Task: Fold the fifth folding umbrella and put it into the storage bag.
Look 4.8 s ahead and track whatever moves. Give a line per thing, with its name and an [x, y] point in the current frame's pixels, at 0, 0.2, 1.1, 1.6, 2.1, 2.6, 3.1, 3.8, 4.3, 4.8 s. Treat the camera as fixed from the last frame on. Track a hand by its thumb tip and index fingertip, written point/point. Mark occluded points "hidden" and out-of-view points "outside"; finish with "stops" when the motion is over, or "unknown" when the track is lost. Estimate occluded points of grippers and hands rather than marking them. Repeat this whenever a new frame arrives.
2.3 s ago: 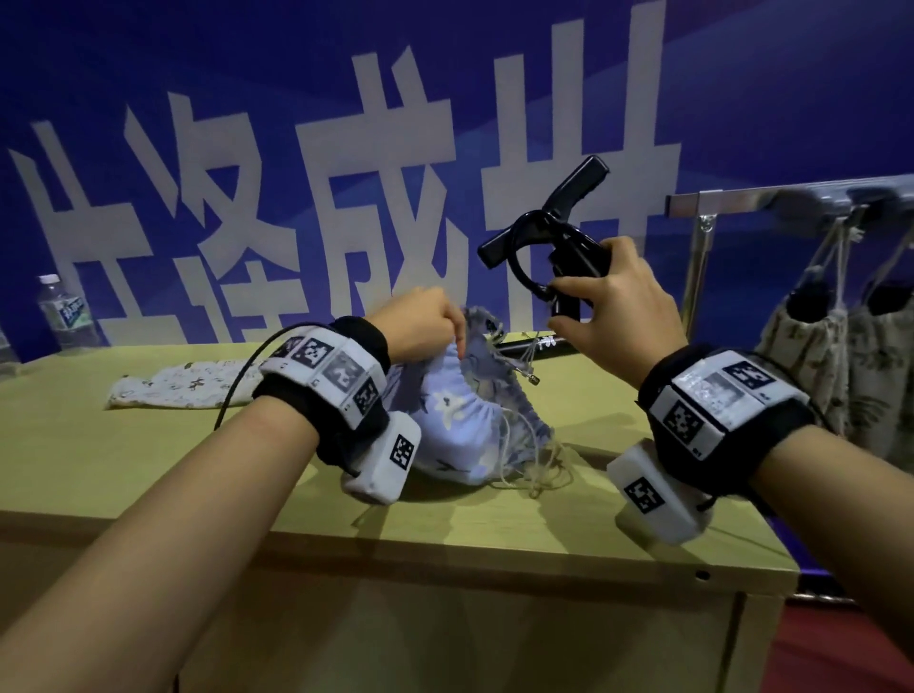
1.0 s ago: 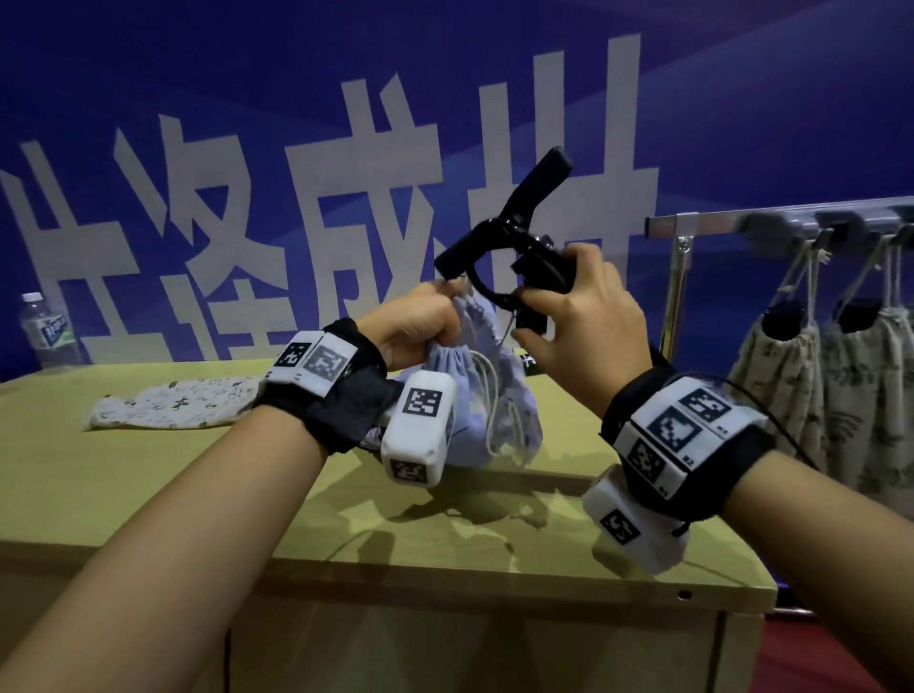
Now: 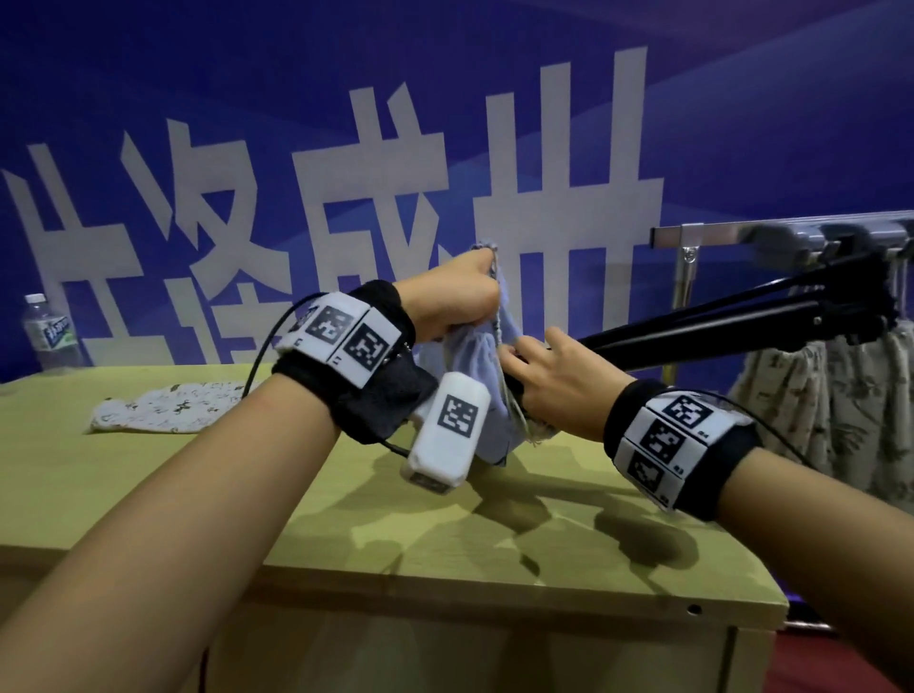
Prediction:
black hand pump with folding handle: [685, 337] [699, 346] hidden hidden [630, 443] [597, 425] [598, 447] [592, 441] [593, 432] [708, 402]
light blue floral drawstring bag: [480, 364] [496, 382] [541, 368] [553, 386] [543, 391] [499, 395] [510, 418] [411, 440] [427, 411] [540, 350]
left hand: [475, 309]/[496, 295] [517, 346]/[530, 336] [596, 371]/[610, 382] [538, 429]/[561, 331] [551, 397]/[548, 337] [490, 396]/[484, 356] [494, 459]/[494, 405] [568, 455]/[532, 441] [615, 329]/[614, 360] [705, 369]/[707, 366]

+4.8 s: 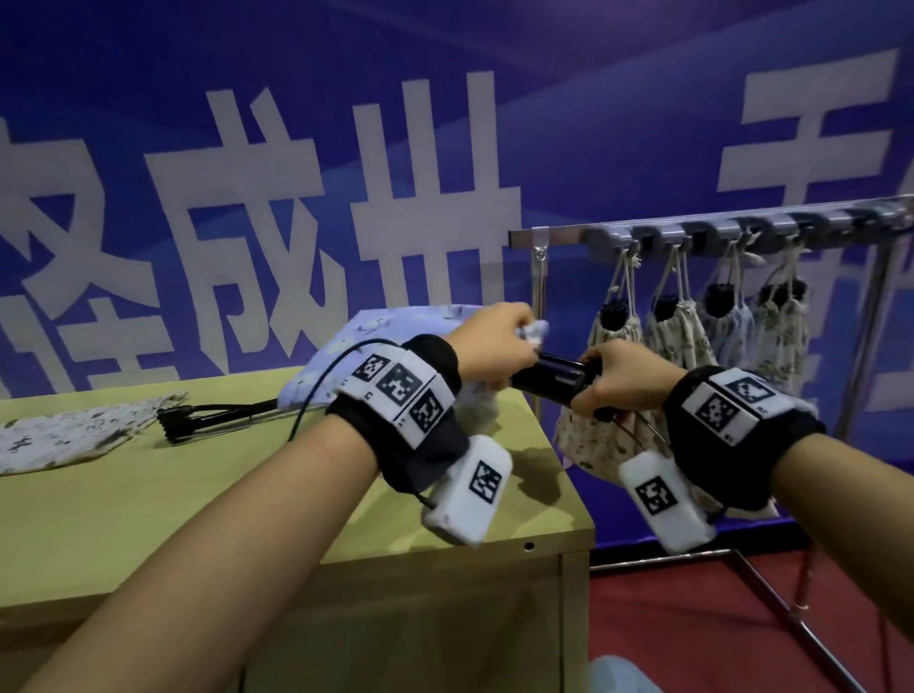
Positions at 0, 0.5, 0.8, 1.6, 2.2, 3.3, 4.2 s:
black hand pump with folding handle: [540, 376] [597, 323] [614, 356] [683, 227] [709, 90] [705, 433] [680, 448]
light blue floral drawstring bag: [393, 343] [461, 249] [509, 239] [658, 342] [727, 272] [705, 538] [696, 512]
left hand: [526, 347]/[527, 345] [497, 307]/[490, 306] [572, 321]/[591, 290] [669, 261]/[671, 223] [745, 106]/[728, 97] [719, 415]/[706, 404] [669, 432]/[679, 406]
right hand: [572, 409]/[576, 396] [609, 361]/[614, 356] [590, 350]/[603, 352] [740, 227]/[725, 256] [826, 259]/[826, 257] [760, 410]/[750, 423] [763, 438]/[745, 436]

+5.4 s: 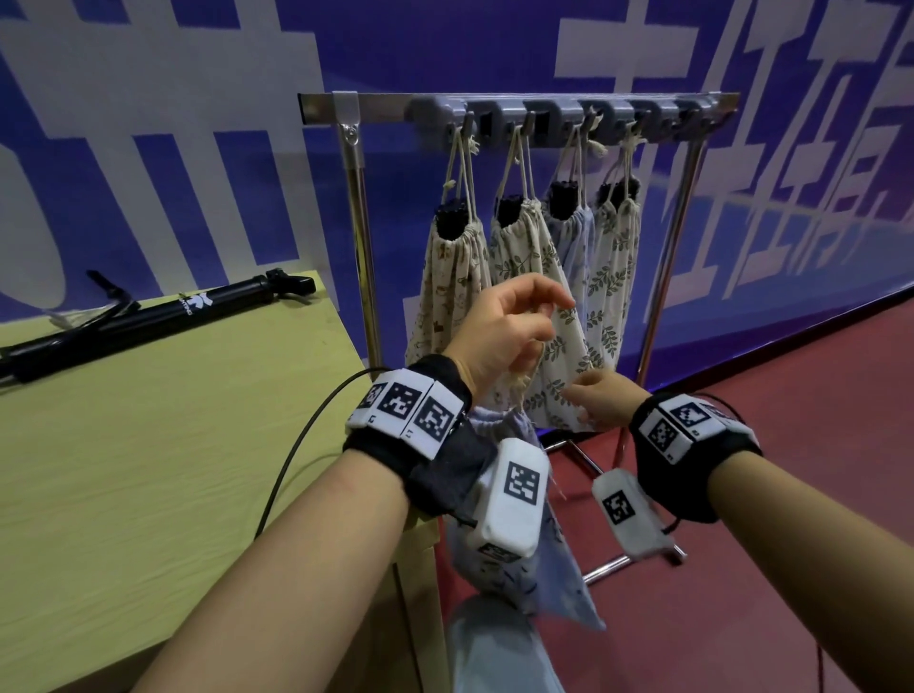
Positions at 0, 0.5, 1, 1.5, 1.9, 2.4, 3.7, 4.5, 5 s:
black hand pump with folding handle: hidden hidden hidden [588, 376] [603, 354] hidden [569, 445] [559, 495] [533, 517]
light blue floral drawstring bag: [531, 550] [562, 546] [586, 553] [563, 498] [558, 466] [528, 498] [550, 477] [516, 550] [487, 547]
left hand: [536, 336]/[563, 314] [523, 328]/[546, 298] [540, 327]/[541, 288] [513, 308]/[514, 266] [513, 315]/[533, 268] [511, 317]/[525, 272] [543, 366]/[573, 328] [493, 335]/[513, 285] [481, 332]/[498, 282]
right hand: [560, 392]/[564, 405] [490, 384]/[486, 399] [547, 423]/[538, 418] [608, 422]/[581, 423] [593, 371]/[600, 382] [578, 461]/[562, 442] [575, 402]/[569, 416] [617, 499]/[591, 507] [553, 530]/[520, 506]

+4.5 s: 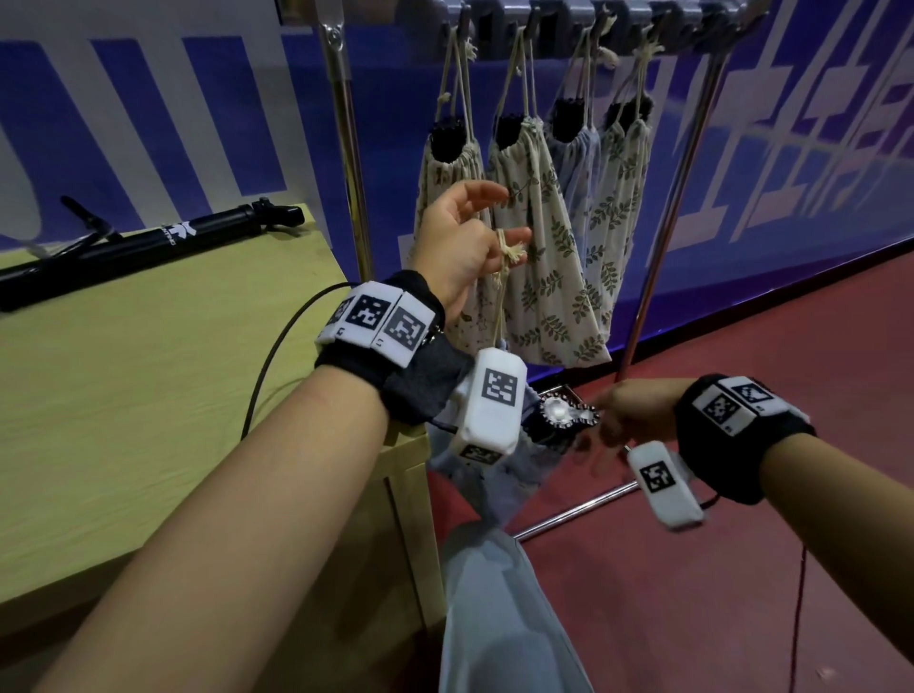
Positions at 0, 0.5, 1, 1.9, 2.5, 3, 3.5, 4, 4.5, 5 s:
black hand pump with folding handle: [551, 420] [525, 441] [525, 404] [525, 343] hidden hidden hidden [489, 316] hidden hidden
light blue floral drawstring bag: [507, 472] [480, 468] [464, 444] [528, 444] [516, 465] [529, 460] [541, 457] [513, 454] [505, 426] [522, 410]
left hand: [489, 260]/[511, 204] [476, 257]/[495, 201] [440, 251]/[441, 195] [419, 241]/[412, 187] [485, 245]/[497, 208] [522, 321]/[513, 322] [516, 324]/[522, 328] [499, 268]/[503, 249] [491, 235]/[515, 233] [439, 245]/[457, 230]
right hand: [609, 429]/[583, 437] [545, 457]/[514, 435] [515, 452]/[497, 420] [542, 363]/[570, 364] [513, 365]/[526, 365] [527, 319]/[529, 326] [531, 323]/[545, 306] [539, 330]/[533, 308] [526, 315]/[489, 297] [542, 270]/[526, 244]

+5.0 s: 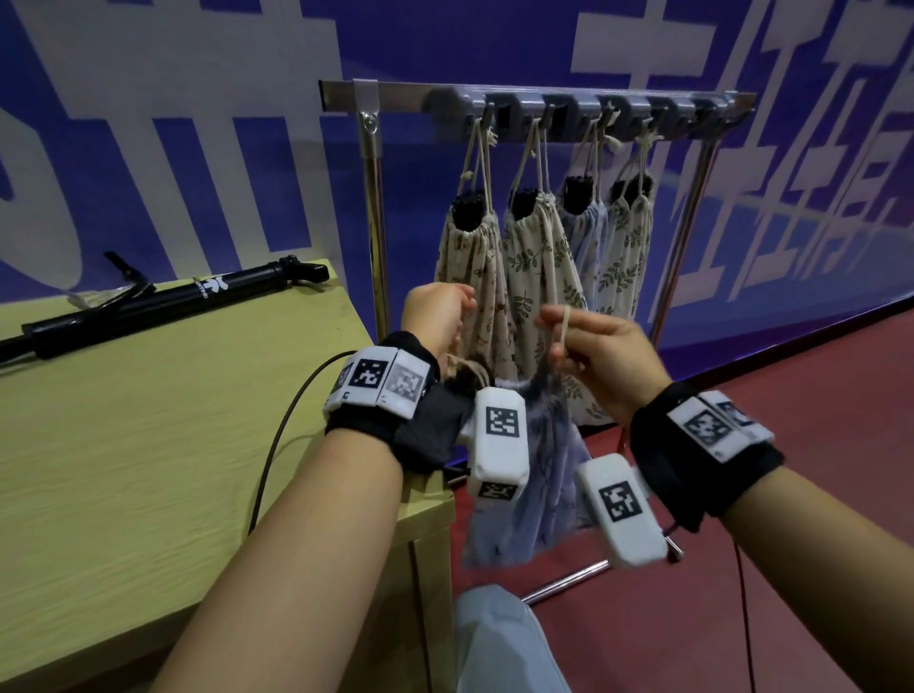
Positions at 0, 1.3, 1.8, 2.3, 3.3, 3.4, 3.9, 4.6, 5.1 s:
black hand pump with folding handle: hidden [509, 321] [508, 359] [517, 366] [589, 317] [618, 311] hidden hidden [700, 153]
light blue floral drawstring bag: [540, 472] [545, 438] [566, 470] [567, 485] [631, 444] [663, 429] [717, 318] [763, 188] [714, 200]
left hand: [460, 308]/[479, 297] [474, 276]/[476, 258] [475, 283]/[483, 268] [482, 329]/[484, 332] [611, 274]/[619, 282] [633, 234]/[638, 241] [698, 210]/[725, 214] [713, 126]/[744, 95] [685, 162]/[675, 139]
right hand: [558, 335]/[543, 311] [531, 283]/[547, 278] [536, 305]/[548, 350] [566, 303]/[555, 328] [635, 247]/[616, 276] [686, 207]/[664, 246] [681, 232]/[671, 242] [735, 104]/[719, 114] [693, 160]/[685, 163]

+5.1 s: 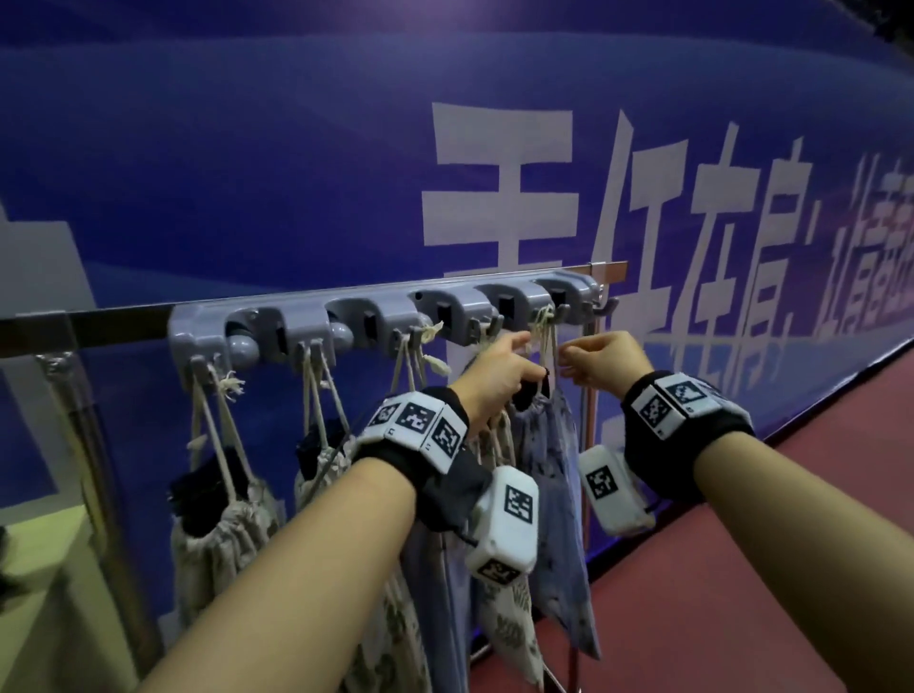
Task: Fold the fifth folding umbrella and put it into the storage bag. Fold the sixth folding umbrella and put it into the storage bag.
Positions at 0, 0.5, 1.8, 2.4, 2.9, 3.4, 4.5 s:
left hand: [542, 372]/[532, 334] [503, 365]/[533, 334] outside unknown
right hand: [564, 349]/[555, 354] [596, 388]/[570, 395] outside outside outside outside outside

